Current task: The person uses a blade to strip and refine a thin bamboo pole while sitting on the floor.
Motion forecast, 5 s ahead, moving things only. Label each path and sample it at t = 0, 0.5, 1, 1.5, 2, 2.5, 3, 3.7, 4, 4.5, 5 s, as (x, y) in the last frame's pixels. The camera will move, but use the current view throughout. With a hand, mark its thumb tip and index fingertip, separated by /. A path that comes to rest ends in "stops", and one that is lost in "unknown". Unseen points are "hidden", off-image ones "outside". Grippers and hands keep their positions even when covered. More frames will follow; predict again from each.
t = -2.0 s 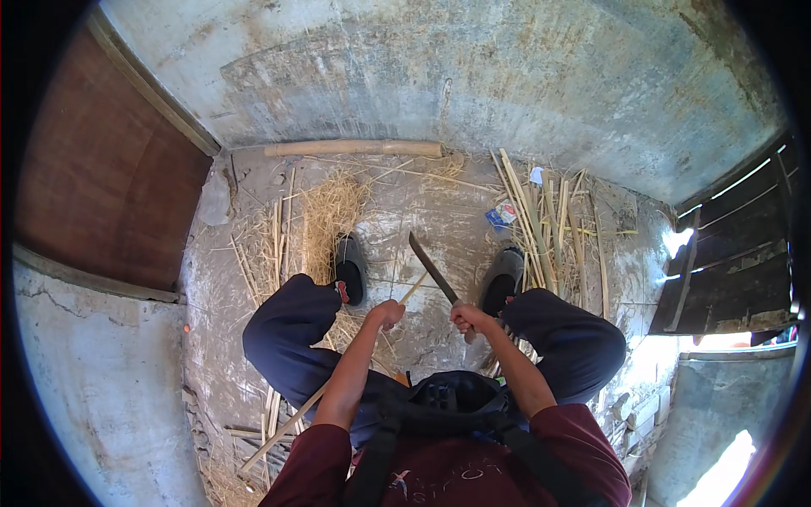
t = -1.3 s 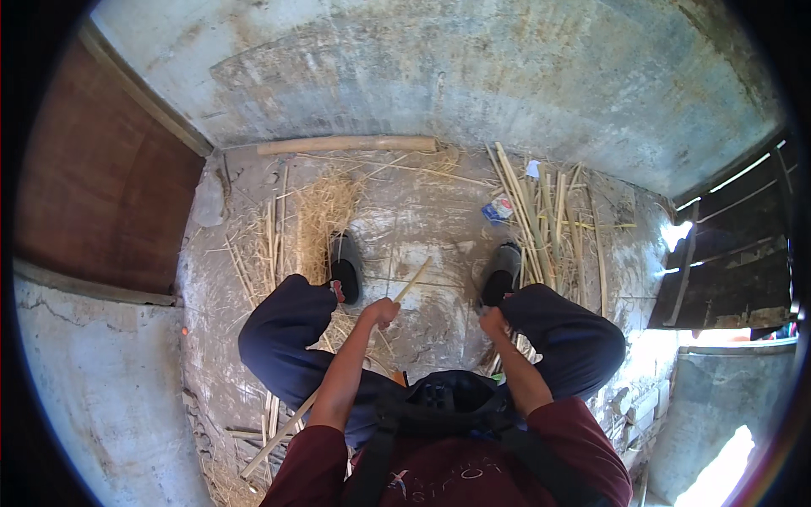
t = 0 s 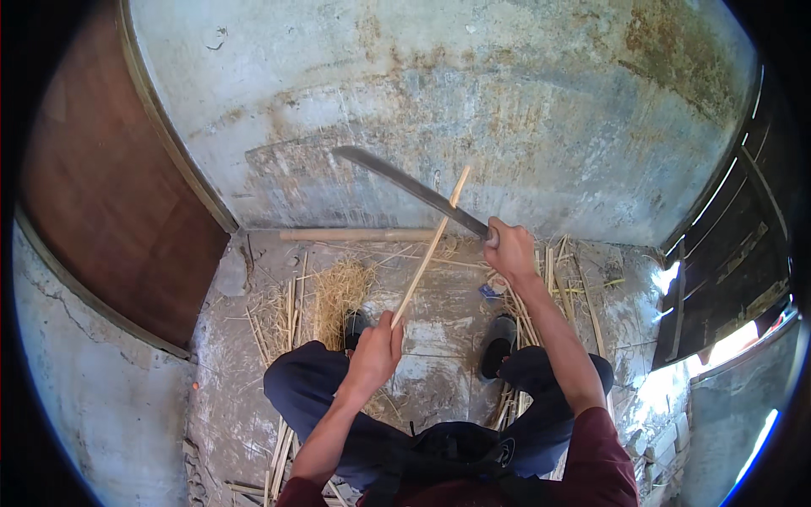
thin bamboo strip: (414, 281) (411, 284) (409, 293) (413, 300) (408, 301) (404, 299) (410, 300) (422, 320) (407, 348) (410, 355) (409, 356)
dark steel machete: (424, 194) (399, 252) (428, 207) (415, 219) (417, 214) (478, 164) (501, 173) (469, 227) (454, 328) (437, 348) (441, 338)
left hand: (401, 324)/(396, 325) (396, 331)/(387, 331) (395, 341)/(387, 343) (400, 348)/(393, 349) (396, 347)/(390, 346) (387, 343)/(394, 361) (395, 339)/(402, 350) (410, 344)/(404, 342) (406, 361)/(402, 363) (402, 371)/(401, 373) (402, 372)/(402, 374)
right hand: (487, 254)/(487, 243) (469, 274)/(469, 266) (462, 273)/(457, 267) (483, 258)/(480, 245) (470, 267)/(469, 261) (480, 271)/(495, 271) (527, 258)/(516, 283) (482, 294)/(493, 303) (463, 346)/(473, 348) (451, 376)/(459, 378) (445, 357)/(449, 356)

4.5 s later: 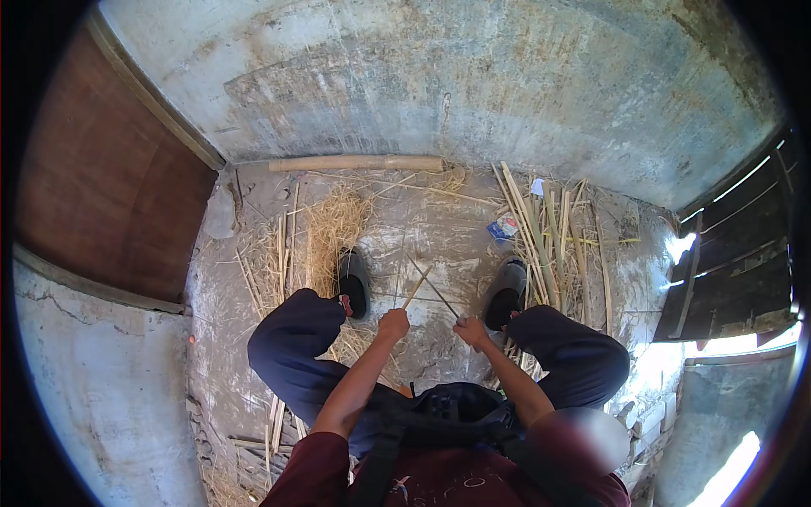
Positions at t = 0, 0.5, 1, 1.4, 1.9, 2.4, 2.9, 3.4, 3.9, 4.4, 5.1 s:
thin bamboo strip: (409, 300) (409, 302) (411, 301) (417, 301) (411, 305) (412, 304) (415, 304) (417, 304) (416, 294) (422, 298) (430, 300)
dark steel machete: (440, 294) (444, 284) (432, 261) (440, 287) (423, 269) (437, 290) (421, 289) (441, 288) (431, 273) (446, 234) (455, 215)
left hand: (401, 319)/(400, 320) (401, 320)/(400, 321) (403, 320)/(402, 321) (411, 319)/(410, 321) (409, 319)/(405, 324) (410, 323)/(405, 324) (411, 320)/(407, 323) (415, 318)/(409, 323) (410, 308)/(402, 318) (413, 321)/(402, 325) (417, 330)/(404, 332)
right hand: (453, 327)/(462, 329) (448, 306)/(452, 304) (454, 298)/(460, 296) (460, 321)/(465, 320) (451, 311)/(454, 306) (464, 320)/(464, 317) (452, 320)/(453, 317) (465, 323)/(468, 322) (464, 311)/(467, 308) (475, 282)/(478, 276) (498, 262)/(499, 249)

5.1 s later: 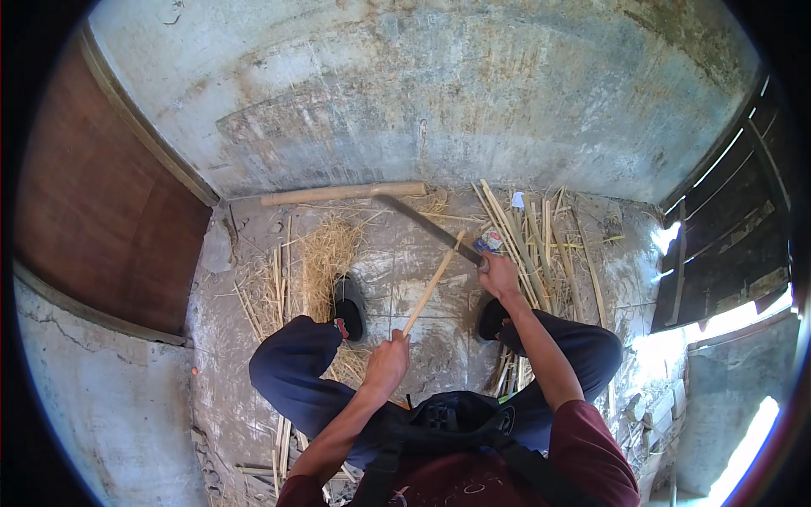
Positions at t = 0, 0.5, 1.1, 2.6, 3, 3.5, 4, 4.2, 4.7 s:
thin bamboo strip: (418, 309) (406, 311) (410, 329) (413, 327) (413, 332) (411, 328) (410, 331) (410, 333) (420, 331)
dark steel machete: (436, 231) (493, 225) (445, 309) (433, 285) (438, 318) (431, 286) (443, 321) (438, 319) (435, 307)
left hand: (409, 337)/(397, 342) (401, 340)/(395, 348) (409, 341)/(405, 346) (410, 342)/(406, 347) (412, 344)/(406, 349) (410, 337)/(403, 352) stops
right hand: (480, 271)/(480, 258) (481, 269)/(486, 272) (455, 332)/(462, 332) (446, 320)/(450, 315) (460, 353)/(460, 351) (442, 325)/(447, 328) (464, 359)/(463, 359) (464, 349)/(463, 347) (450, 343)/(452, 340)

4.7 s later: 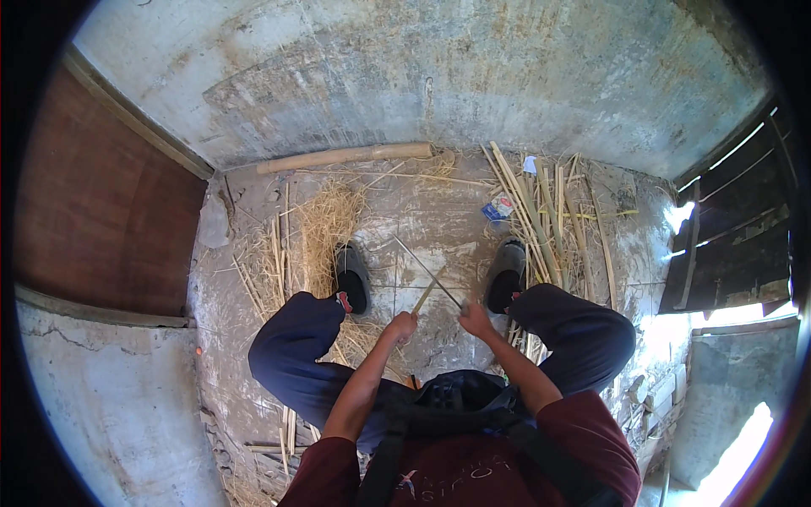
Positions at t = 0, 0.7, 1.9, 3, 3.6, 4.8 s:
thin bamboo strip: (419, 304) (412, 297) (387, 270) (393, 266) (388, 276) (388, 268)
dark steel machete: (435, 279) (438, 278) (411, 183) (446, 189) (398, 185) (391, 181)
left hand: (411, 317)/(404, 333) (409, 307)/(403, 323) (380, 317)/(371, 320) (387, 315)/(379, 318) (386, 322)/(378, 325) (382, 319)/(377, 324)
right hand: (452, 317)/(453, 313) (465, 315)/(469, 311) (480, 234)/(480, 221) (466, 229)/(465, 219) (483, 219)/(483, 210) (459, 236)/(463, 226)

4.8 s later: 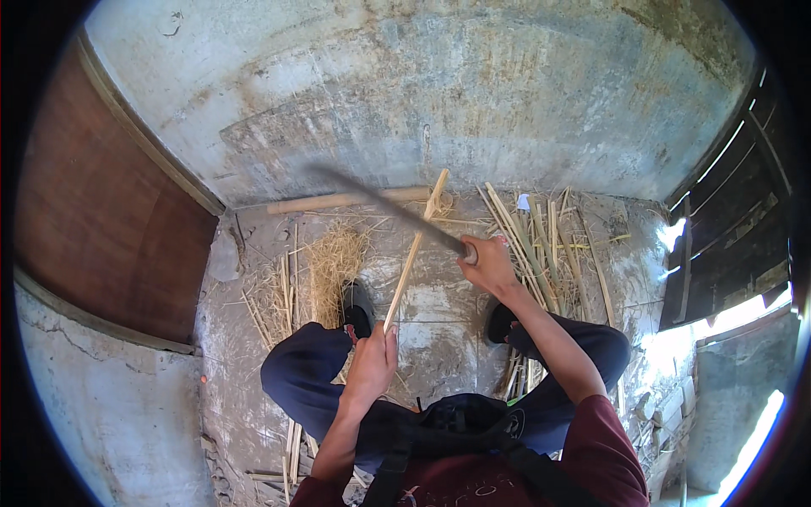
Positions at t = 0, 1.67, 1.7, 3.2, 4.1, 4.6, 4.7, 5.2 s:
thin bamboo strip: (400, 286) (417, 331) (416, 333) (416, 343) stops
dark steel machete: (404, 214) (449, 290) (449, 299) (430, 283) (455, 301) (447, 311) (432, 285) (449, 326)
left hand: (393, 331)/(389, 336) (417, 339)/(406, 346) (419, 341)/(408, 348) (417, 346)/(410, 357) (419, 343)/(413, 354) (419, 343)/(413, 354) (417, 345)/(412, 356) (414, 343)/(411, 363)
right hand: (463, 261)/(466, 253) (458, 312)/(466, 312) (459, 320)/(468, 320) (452, 325)/(455, 323) (464, 330)/(467, 327) (463, 339)/(467, 335) (455, 328)/(458, 323) (470, 354)/(471, 352)

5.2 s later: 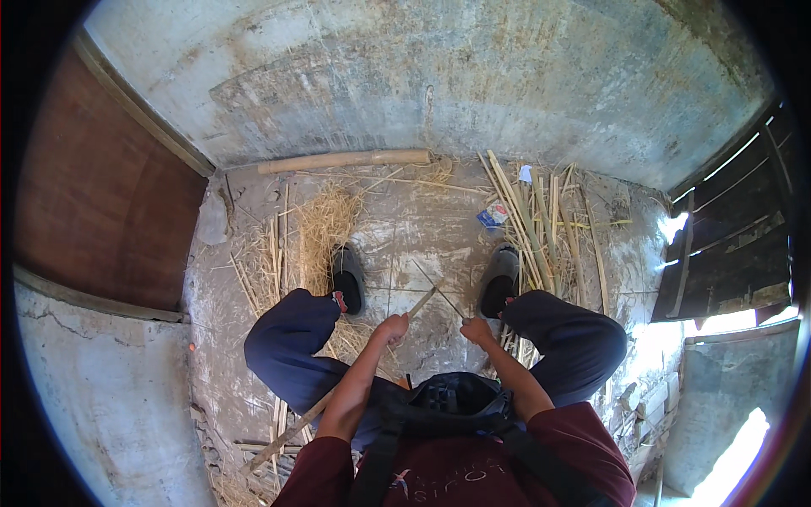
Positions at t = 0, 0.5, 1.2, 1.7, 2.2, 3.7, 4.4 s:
thin bamboo strip: (413, 311) (412, 315) (411, 315) (419, 313) (417, 313) (422, 313) (433, 309)
dark steel machete: (445, 297) (453, 269) (457, 281) (440, 276) (452, 298) (438, 278) (459, 292)
right hand: (464, 328)/(466, 326) (460, 311)/(464, 310) (457, 309)/(461, 308) (462, 318)/(464, 314) (464, 329)/(465, 327) (452, 322)/(455, 320) (464, 332)/(467, 329)

